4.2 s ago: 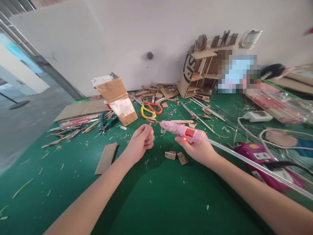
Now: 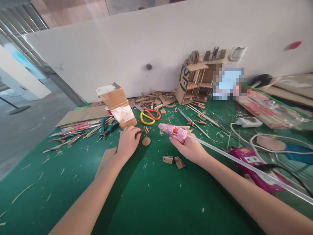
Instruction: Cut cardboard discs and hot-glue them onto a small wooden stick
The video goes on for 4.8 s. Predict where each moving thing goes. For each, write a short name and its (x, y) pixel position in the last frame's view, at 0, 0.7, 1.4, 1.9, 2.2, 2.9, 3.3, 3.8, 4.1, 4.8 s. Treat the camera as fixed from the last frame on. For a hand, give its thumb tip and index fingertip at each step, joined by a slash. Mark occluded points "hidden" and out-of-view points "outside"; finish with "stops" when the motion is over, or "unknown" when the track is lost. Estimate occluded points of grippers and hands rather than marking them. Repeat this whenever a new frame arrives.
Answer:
pink hot glue gun: (175, 131) (170, 138) (170, 139) (171, 138) (172, 137) (172, 137) (173, 136) (173, 137) stops
left hand: (140, 133)/(142, 133) (143, 134)/(144, 135) (144, 133)/(144, 135) (145, 133)/(143, 135) (146, 133)/(144, 135) (147, 134)/(145, 135) (147, 134)/(146, 136) (148, 135)/(145, 136) (149, 135)/(145, 137) (152, 137)/(145, 139)
right hand: (172, 138)/(170, 137) (169, 145)/(175, 149) (169, 145)/(175, 149) (169, 144)/(173, 149) (170, 144)/(174, 149) (170, 143)/(168, 145) (170, 143)/(167, 142) (170, 143)/(171, 145) (170, 143)/(169, 144) (169, 144)/(174, 147)

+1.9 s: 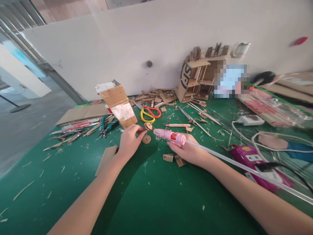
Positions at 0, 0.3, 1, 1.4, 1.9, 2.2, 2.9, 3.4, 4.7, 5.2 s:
left hand: (145, 131)/(144, 133) (146, 131)/(144, 133) (147, 132)/(146, 134) (147, 132)/(146, 134) (148, 133)/(146, 134) (149, 133)/(145, 135) (153, 136)/(146, 137) (153, 136)/(147, 136) (150, 132)/(149, 136) (151, 133)/(147, 138)
right hand: (170, 143)/(174, 147) (170, 142)/(175, 147) (171, 142)/(169, 143) (171, 141)/(168, 140) (171, 141)/(171, 143) (171, 141)/(170, 142) (170, 142)/(174, 145) (170, 142)/(176, 146) (170, 142)/(172, 145) (169, 142)/(176, 147)

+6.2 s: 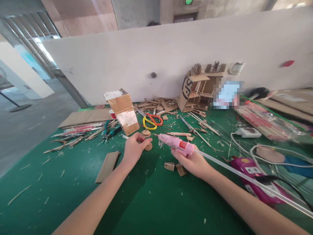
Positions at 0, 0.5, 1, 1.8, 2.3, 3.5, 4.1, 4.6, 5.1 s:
pink hot glue gun: (180, 144) (180, 135) (171, 132) stops
wooden stick with cardboard discs: (146, 134) (147, 132) (138, 130) (148, 138) (143, 130) (146, 134) (155, 144) stops
round cardboard disc: (148, 147) (148, 147) (148, 147) (146, 144) (153, 140) (163, 147) (169, 143) (164, 143) (163, 143)
left hand: (152, 138)/(144, 142) (149, 136)/(145, 140) (142, 132)/(140, 135) (150, 147)/(147, 147) (153, 139)/(148, 140) (145, 137)/(150, 140) (152, 145)/(153, 149) (154, 146)/(155, 150) (155, 145)/(154, 150)
right hand: (173, 150)/(179, 156) (176, 142)/(173, 139) (169, 138)/(169, 135) (172, 137)/(175, 138) (164, 154)/(165, 149) (164, 154)/(165, 144) (169, 150)/(168, 140) (166, 151)/(163, 144) (166, 149)/(161, 144)

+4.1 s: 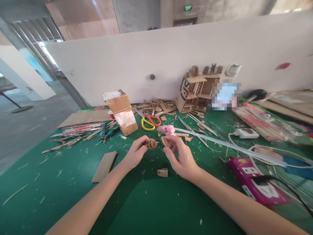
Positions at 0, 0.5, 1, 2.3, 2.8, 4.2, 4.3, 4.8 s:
wooden stick with cardboard discs: (152, 144) (153, 144) (153, 144) (154, 146) (156, 145) (146, 132) stops
round cardboard disc: (165, 142) (160, 142) (159, 142) (160, 145) (161, 143) (146, 127) stops
left hand: (149, 145)/(150, 149) (151, 146)/(152, 150) (152, 145)/(151, 150) (151, 149)/(150, 151) (152, 150)/(155, 135) (149, 136)/(149, 140) (149, 136)/(148, 139) (150, 137)/(147, 137)
right hand: (166, 150)/(164, 140) (163, 150)/(159, 143) (163, 148)/(158, 143) (161, 152)/(160, 139) (163, 149)/(162, 137) (176, 151)/(183, 155) (180, 152)/(190, 157) (174, 141)/(171, 136)

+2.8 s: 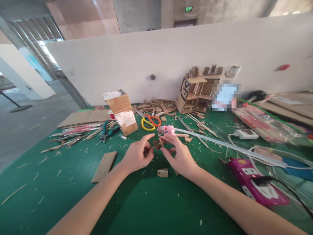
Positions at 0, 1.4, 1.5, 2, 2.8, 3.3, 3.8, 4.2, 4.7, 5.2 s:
pink hot glue gun: (168, 130) (168, 130) (168, 130) (168, 131) (178, 137) stops
wooden stick with cardboard discs: (156, 145) (146, 133) (146, 132) (146, 131) (148, 133) stops
round cardboard disc: (161, 143) (146, 127) (146, 126) (146, 126) (149, 127) stops
left hand: (151, 151)/(155, 136) (149, 136)/(148, 140) (149, 136)/(148, 139) (150, 138)/(147, 137) (150, 138)/(147, 139) stops
right hand: (163, 149)/(162, 137) (175, 152)/(182, 155) (180, 152)/(190, 158) (174, 141)/(171, 137) (170, 144)/(172, 149) (169, 145)/(170, 147) unknown

